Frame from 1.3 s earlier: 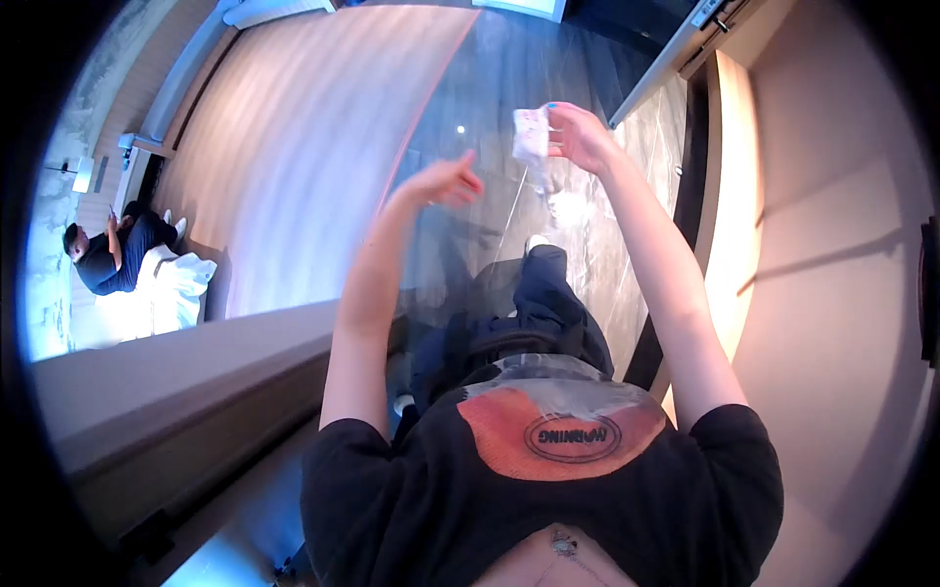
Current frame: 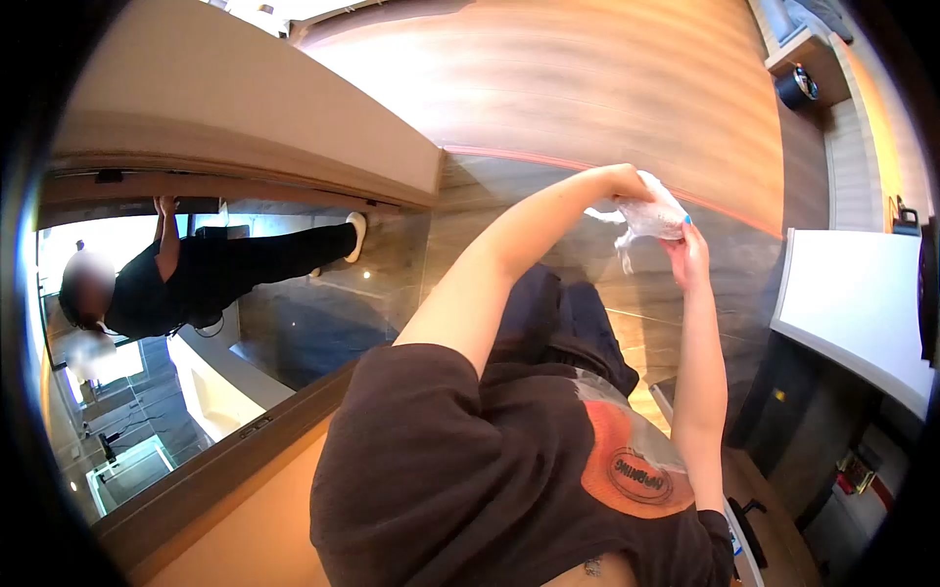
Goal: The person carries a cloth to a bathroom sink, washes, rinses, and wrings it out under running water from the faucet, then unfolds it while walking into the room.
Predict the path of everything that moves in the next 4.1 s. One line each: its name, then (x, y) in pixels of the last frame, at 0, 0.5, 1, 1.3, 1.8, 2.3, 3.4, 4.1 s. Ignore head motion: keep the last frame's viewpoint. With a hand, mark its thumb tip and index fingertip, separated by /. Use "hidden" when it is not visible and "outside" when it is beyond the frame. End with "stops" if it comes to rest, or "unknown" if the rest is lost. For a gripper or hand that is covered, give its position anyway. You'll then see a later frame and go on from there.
thin white cloth: (651, 213) (703, 242) (760, 164) (746, 182) (726, 150) (716, 139) (721, 80) (761, 32)
left hand: (653, 202)/(636, 201) (686, 187)/(680, 192) (720, 167)/(711, 162) (745, 107)/(736, 102) (710, 96)/(705, 101) (687, 83)/(683, 91) (694, 29)/(694, 36) outside/(743, 1)
right hand: (688, 219)/(676, 215) (731, 258)/(722, 268) (761, 220)/(761, 213) (804, 187)/(799, 190) (770, 170)/(763, 166) (760, 149)/(750, 149) (764, 90)/(757, 90) (792, 59)/(782, 57)

